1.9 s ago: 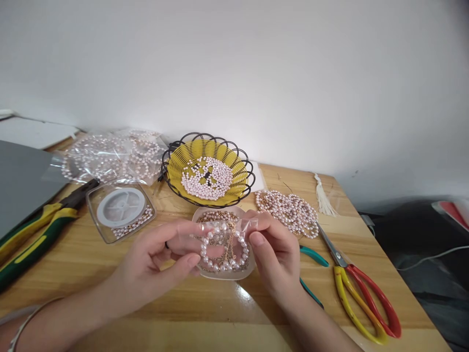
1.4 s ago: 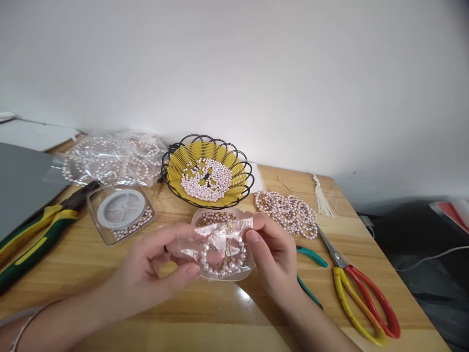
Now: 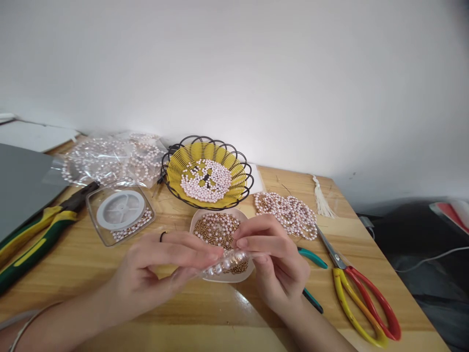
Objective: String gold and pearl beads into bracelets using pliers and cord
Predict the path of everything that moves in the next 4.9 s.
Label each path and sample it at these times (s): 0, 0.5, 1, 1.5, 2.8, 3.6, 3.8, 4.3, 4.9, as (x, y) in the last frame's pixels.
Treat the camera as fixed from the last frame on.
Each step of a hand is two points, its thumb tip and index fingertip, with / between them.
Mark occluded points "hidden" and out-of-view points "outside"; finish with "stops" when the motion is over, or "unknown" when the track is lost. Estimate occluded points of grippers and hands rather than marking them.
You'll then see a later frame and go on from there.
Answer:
small clear plastic bag: (224, 262) (215, 259) (220, 301) (218, 279) (220, 272) (221, 263) (222, 258) (216, 251) (223, 252)
pearl bracelet with gold clasp: (224, 262) (214, 261) (220, 301) (218, 278) (221, 267) (219, 258) (222, 254) (217, 248) (223, 251)
left hand: (204, 265)/(226, 265) (205, 271)/(216, 240) (202, 264)/(214, 259) (197, 256)/(213, 252) (199, 246)/(203, 253) (201, 246)/(187, 236) (199, 253)/(198, 224) (208, 259)/(204, 255) (201, 258)/(195, 263)
right hand: (255, 254)/(234, 246) (224, 240)/(223, 257) (216, 246)/(223, 277) (208, 257)/(215, 261) (228, 242)/(235, 247) (221, 248)/(229, 253) (222, 246)/(227, 245) (221, 243)/(222, 242) (231, 243)/(236, 249)

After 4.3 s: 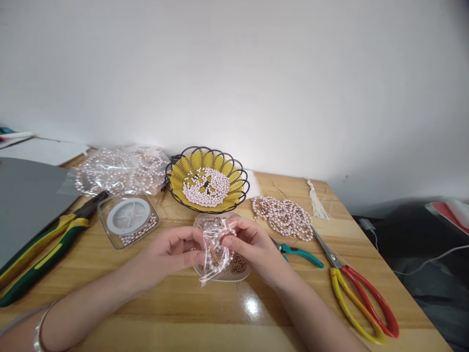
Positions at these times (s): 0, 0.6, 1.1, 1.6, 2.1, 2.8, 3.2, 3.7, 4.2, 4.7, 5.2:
small clear plastic bag: (216, 249) (223, 249) (216, 241) (222, 239) (219, 238) (233, 218) hidden hidden hidden hidden hidden
pearl bracelet with gold clasp: (217, 246) (222, 248) (216, 238) (221, 239) (214, 240) (199, 227) (203, 225) (212, 235) (210, 237) (213, 246) (212, 247)
left hand: (210, 256)/(206, 254) (203, 256)/(198, 261) (198, 239)/(195, 244) (198, 252)/(196, 251) (195, 240)/(205, 251) (191, 223)/(198, 229) (193, 218)/(201, 223) (198, 238)/(219, 224) (211, 256)/(219, 222) (203, 242)/(204, 247) (205, 243)/(211, 247)
right hand: (220, 241)/(222, 241) (229, 240)/(234, 246) (219, 242)/(213, 240) (224, 253)/(231, 246) (220, 249)/(221, 246) (235, 225)/(234, 236) (267, 191)/(276, 187) (207, 248)/(198, 240) (210, 248)/(198, 242) (222, 241)/(215, 246) (218, 242)/(211, 244)

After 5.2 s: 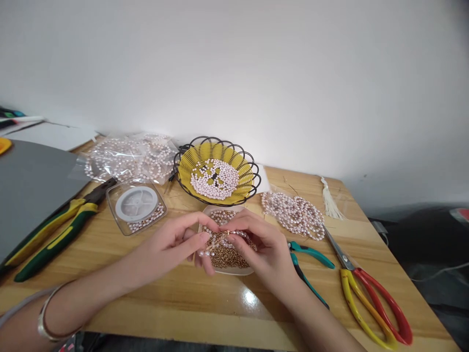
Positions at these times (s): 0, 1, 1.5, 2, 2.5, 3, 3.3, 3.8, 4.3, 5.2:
pearl bracelet with gold clasp: (221, 240) (221, 255) (227, 254) (228, 249) (229, 246) (229, 250) (230, 248) (232, 245) (232, 250) (229, 247)
left hand: (213, 235)/(219, 239) (217, 251)/(218, 242) (217, 251)/(219, 243) (208, 234)/(208, 248) (205, 232)/(206, 243) (219, 251)/(212, 249) (214, 243)/(211, 243) (214, 241)/(214, 243) (215, 248)/(212, 253) (213, 244)/(214, 249)
right hand: (227, 235)/(220, 236) (221, 242)/(221, 243) (221, 242)/(218, 246) (216, 254)/(218, 245) (219, 248)/(217, 251) (214, 253)/(214, 254) (218, 249)/(215, 249) (221, 248)/(222, 245) (219, 252)/(220, 250) (223, 248)/(223, 250)

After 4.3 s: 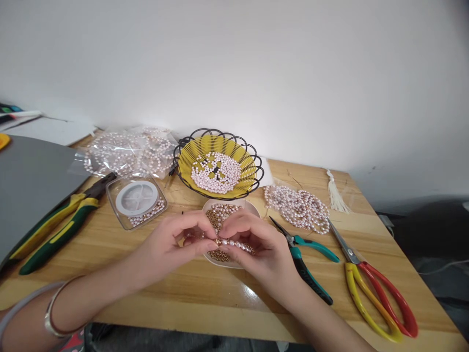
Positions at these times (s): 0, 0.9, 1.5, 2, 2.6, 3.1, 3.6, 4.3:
pearl bracelet with gold clasp: (233, 244) (230, 241) (229, 242) (223, 239) (221, 240) (223, 246) stops
left hand: (216, 242)/(213, 247) (214, 238)/(215, 243) (215, 240)/(217, 248) (213, 237)/(216, 245) (211, 232)/(213, 239) (211, 232)/(212, 237) stops
right hand: (220, 246)/(222, 244) (225, 242)/(224, 244) (224, 245)/(226, 248) (224, 240)/(224, 246) (222, 238)/(229, 231) (312, 280)/(319, 250) (305, 274)/(310, 243) (313, 265)/(315, 268)

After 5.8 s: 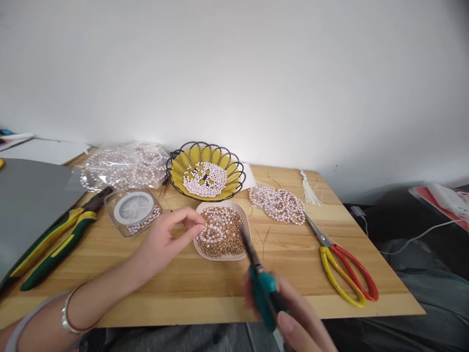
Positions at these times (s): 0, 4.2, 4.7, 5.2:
pearl bracelet with gold clasp: (212, 234) (218, 226) (221, 216) (219, 215)
teal-handled needle-nose pliers: (262, 284) (293, 253) stops
red and yellow scissors: (329, 247) (347, 268) (335, 257) (327, 250)
left hand: (201, 225)/(203, 230) (204, 218)/(206, 222) (214, 195)/(217, 199) (213, 195)/(212, 197)
right hand: (282, 297)/(267, 285) (354, 278)/(326, 292) unknown

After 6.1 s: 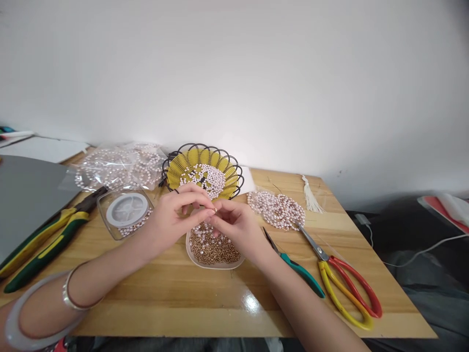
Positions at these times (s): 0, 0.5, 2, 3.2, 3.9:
pearl bracelet with gold clasp: (206, 228) (206, 229) (208, 225) (206, 234) (206, 238)
left hand: (210, 210)/(213, 215) (208, 204)/(209, 208) (204, 198)/(205, 202) (209, 219)/(211, 228) (206, 225)/(203, 239)
right hand: (201, 218)/(205, 223) (200, 226)/(197, 226) (231, 224)/(214, 222) (217, 220)/(219, 225) (210, 233)/(217, 233)

